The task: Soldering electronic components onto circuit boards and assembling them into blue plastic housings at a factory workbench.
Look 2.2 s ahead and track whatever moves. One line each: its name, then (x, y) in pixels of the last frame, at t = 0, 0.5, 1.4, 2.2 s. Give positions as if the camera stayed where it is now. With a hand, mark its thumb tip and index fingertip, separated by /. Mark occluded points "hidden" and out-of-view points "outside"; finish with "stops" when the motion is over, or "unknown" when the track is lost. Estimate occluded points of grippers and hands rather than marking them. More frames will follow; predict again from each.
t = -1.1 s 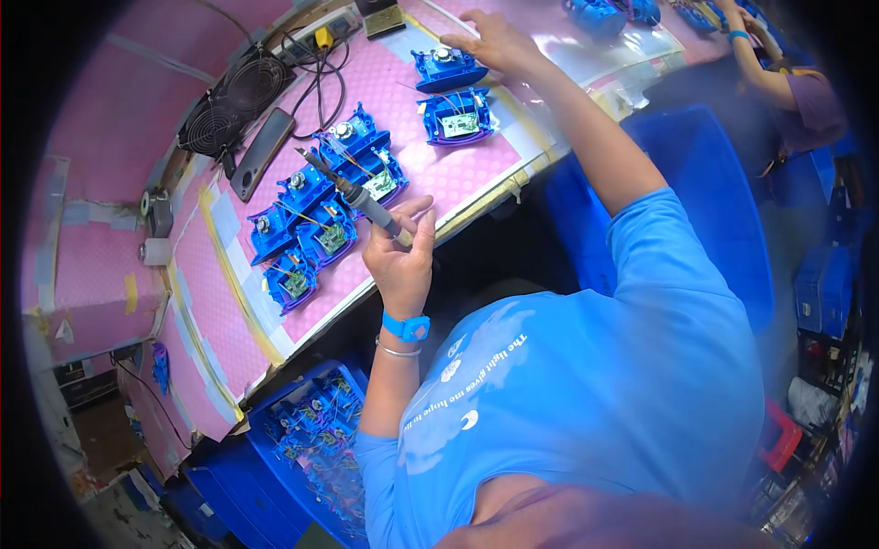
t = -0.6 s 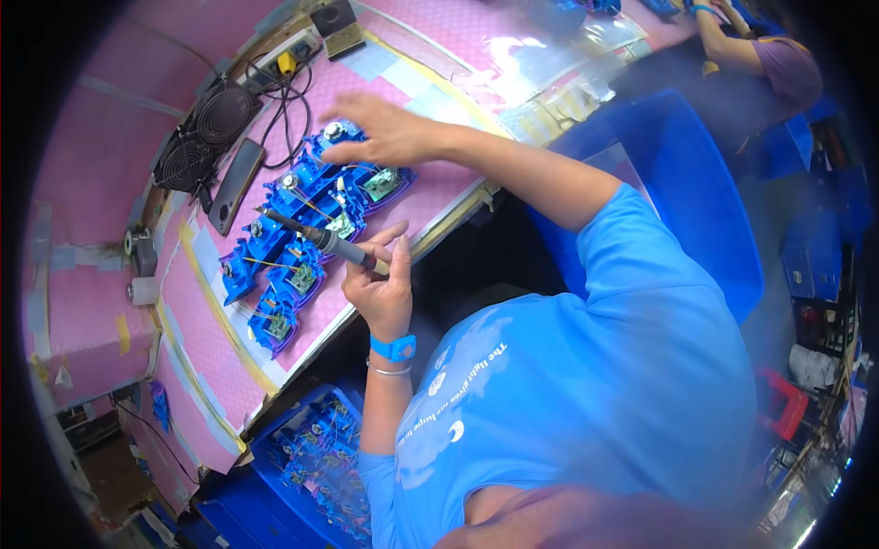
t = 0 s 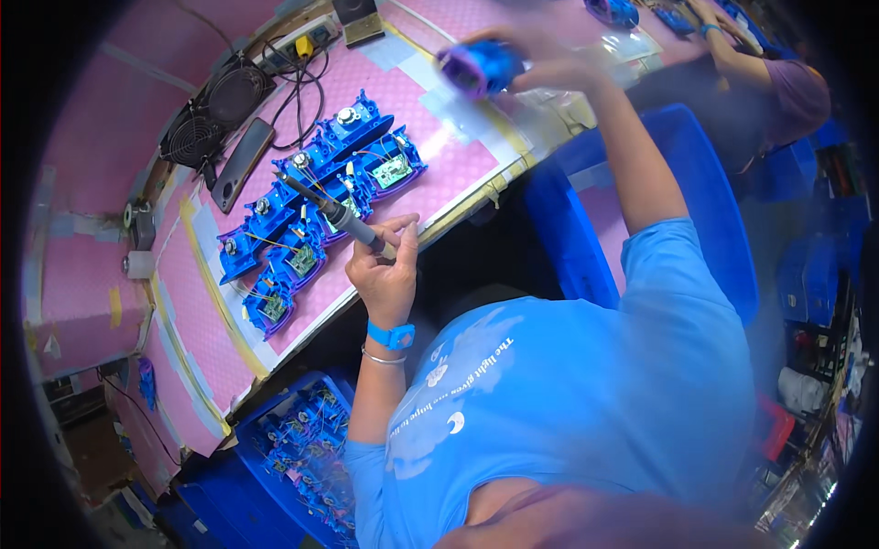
blue two-part housing with speaker and circuit board: (481, 67) (439, 97) (434, 86) (444, 98)
right hand: (517, 81)/(469, 40) (461, 108)/(442, 64) (463, 74)/(456, 57) (423, 47)/(430, 50)

